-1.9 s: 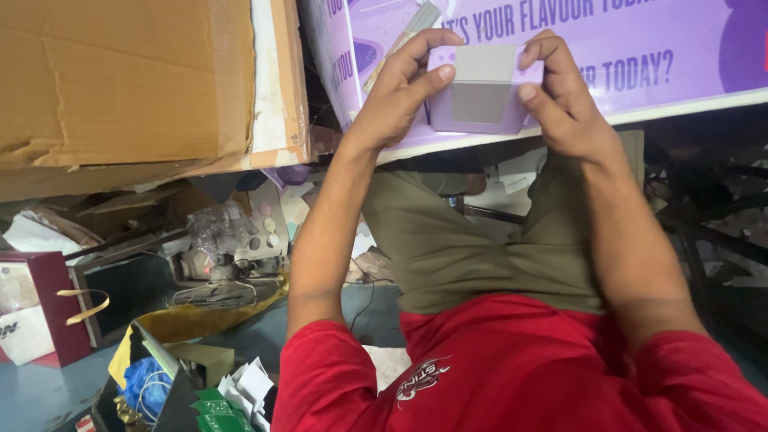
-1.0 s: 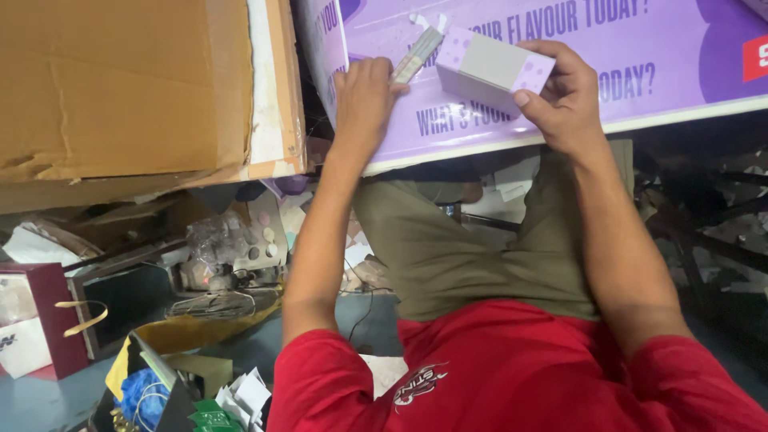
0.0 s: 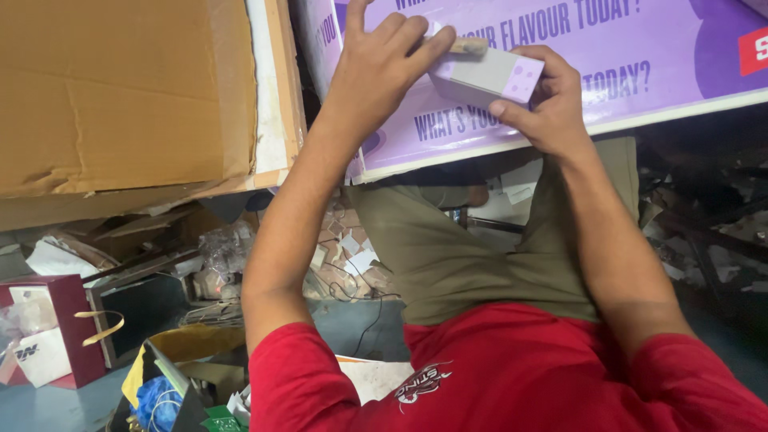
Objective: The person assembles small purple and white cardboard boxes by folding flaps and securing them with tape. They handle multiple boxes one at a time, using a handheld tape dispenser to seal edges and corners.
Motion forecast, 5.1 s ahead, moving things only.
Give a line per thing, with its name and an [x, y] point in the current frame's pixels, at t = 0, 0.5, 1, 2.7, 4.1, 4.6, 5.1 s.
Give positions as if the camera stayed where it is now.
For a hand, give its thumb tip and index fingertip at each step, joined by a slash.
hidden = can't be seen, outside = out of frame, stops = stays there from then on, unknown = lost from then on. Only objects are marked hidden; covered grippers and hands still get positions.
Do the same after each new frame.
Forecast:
small purple dotted cardboard box: [485, 76] [484, 74] [508, 84] hidden hidden hidden hidden
small purple dotted cardboard box: hidden hidden hidden hidden outside [655, 18] [561, 32]
flat grey stick tool: [446, 44] [422, 96] [499, 59] [385, 61] [387, 59] [404, 45] [489, 54]
left hand: [412, 54]/[442, 28] [404, 103]/[443, 97] [494, 84]/[520, 49] [376, 88]/[378, 60] [376, 84]/[378, 61] [391, 77]/[387, 50] [467, 86]/[465, 64]
right hand: [497, 102]/[508, 60] [490, 98]/[507, 60] [489, 105]/[504, 58] outside [653, 6]/[657, 13] unknown

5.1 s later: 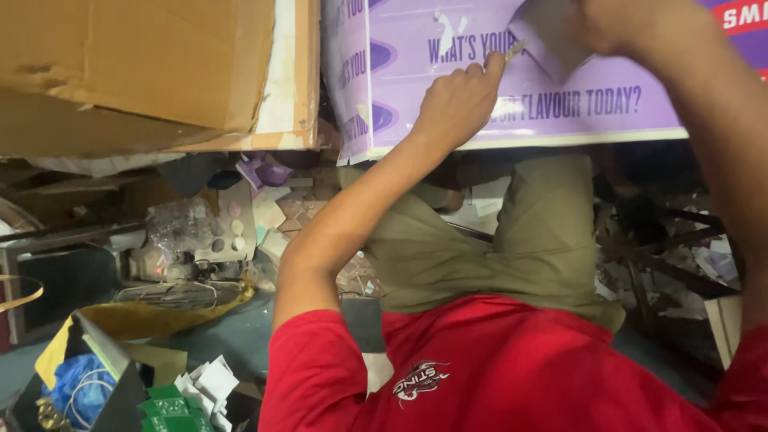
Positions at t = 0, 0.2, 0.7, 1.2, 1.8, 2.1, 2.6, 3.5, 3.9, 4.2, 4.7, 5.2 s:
small purple dotted cardboard box: [576, 46] [541, 45] [535, 35] [538, 35] [546, 26] [560, 23] [533, 20] [520, 41] [550, 10] [545, 17] [509, 52] [501, 58]
flat grey stick tool: [509, 55] [509, 28] [546, 74] [558, 76] [525, 68] [508, 64] [491, 30] [489, 65] [488, 81] [478, 63] [534, 45] [522, 45]
left hand: [482, 82]/[484, 61] [487, 50]/[488, 33] [516, 88]/[522, 77] [535, 91]/[546, 73] [497, 66]/[502, 52] [495, 85]/[493, 74] [478, 58]/[478, 41] [478, 85]/[479, 67] [481, 97]/[472, 97] [469, 80]/[467, 60] [519, 55]/[535, 16] [437, 16]/[439, 8]

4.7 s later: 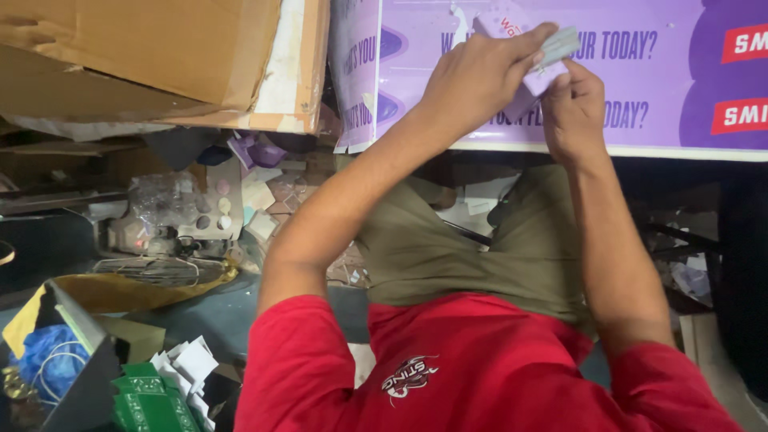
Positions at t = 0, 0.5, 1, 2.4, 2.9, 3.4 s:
small purple dotted cardboard box: [523, 54] [515, 60] [502, 61] [496, 50] [499, 47] [502, 52]
flat grey stick tool: [550, 50] [537, 49] [526, 48] [518, 50] hidden hidden
left hand: [534, 58]/[554, 21] [454, 9]/[456, 1] [480, 59]/[505, 22] [489, 62]/[512, 23] unknown
right hand: [567, 72]/[538, 69] [551, 93]/[524, 87] [520, 86]/[509, 81] [501, 79]/[491, 75] [516, 70]/[497, 52] [518, 72]/[500, 51]

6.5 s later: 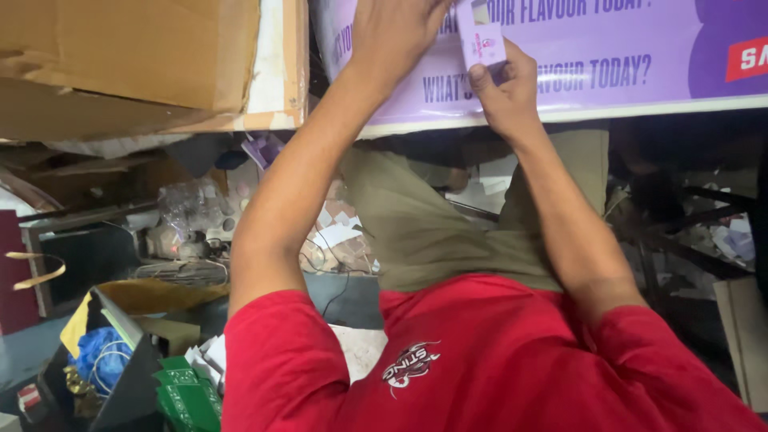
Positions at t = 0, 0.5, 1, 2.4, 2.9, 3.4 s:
small purple dotted cardboard box: [481, 34] [483, 33] [486, 41] [438, 6] [439, 25] [440, 31]
flat grey stick tool: hidden hidden hidden [460, 41] outside [471, 42]
right hand: [474, 68]/[471, 47] [482, 62]/[478, 45] [475, 66]/[475, 47] [441, 69]/[437, 54] [444, 69]/[436, 51] [450, 68]/[446, 61]

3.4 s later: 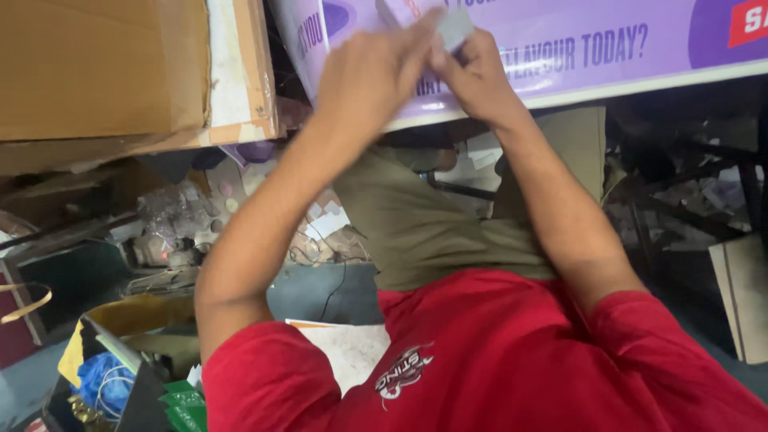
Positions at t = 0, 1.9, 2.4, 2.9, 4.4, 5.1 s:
small purple dotted cardboard box: [414, 17] outside outside [510, 19] outside outside
flat grey stick tool: [450, 31] hidden outside hidden outside outside
right hand: [429, 58]/[424, 49] [488, 49]/outside [486, 48]/outside [483, 63]/outside [481, 47]/outside outside

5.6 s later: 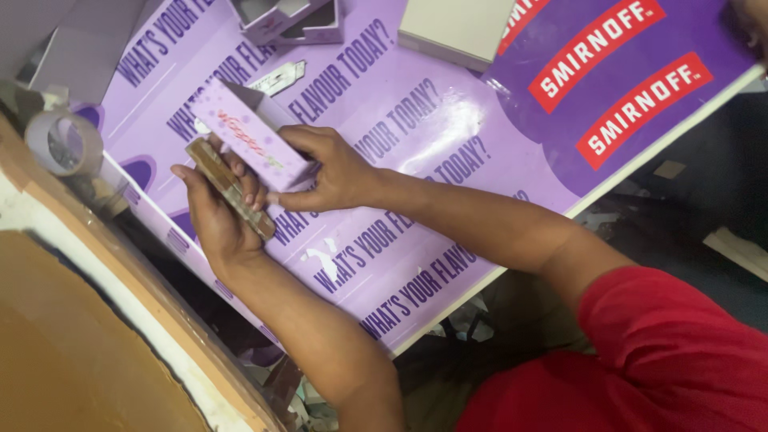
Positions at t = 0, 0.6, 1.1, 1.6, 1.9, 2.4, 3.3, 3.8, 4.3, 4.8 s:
small purple dotted cardboard box: [254, 137] [257, 138] [265, 139] [263, 141] [263, 149] [266, 144] [270, 142] [264, 138] [268, 136] [265, 143]
flat grey stick tool: [230, 188] [236, 180] [236, 161] [220, 155] [229, 169] [235, 162] [250, 156] [261, 164] [274, 166] [273, 168]
left hand: [170, 169]/[224, 146] [206, 165]/[210, 126] [229, 160]/[214, 136] [224, 161]/[199, 137] [221, 184]/[244, 160] [227, 171]/[258, 178] [235, 168]/[257, 164] [240, 171]/[268, 171] [249, 171]/[262, 168] [251, 170]/[266, 179]
right hand: [280, 201]/[266, 152] [274, 195]/[259, 154] [284, 192]/[273, 156] [282, 196]/[290, 160] [286, 198]/[292, 165] [290, 188]/[301, 160] [294, 186]/[308, 158] stops

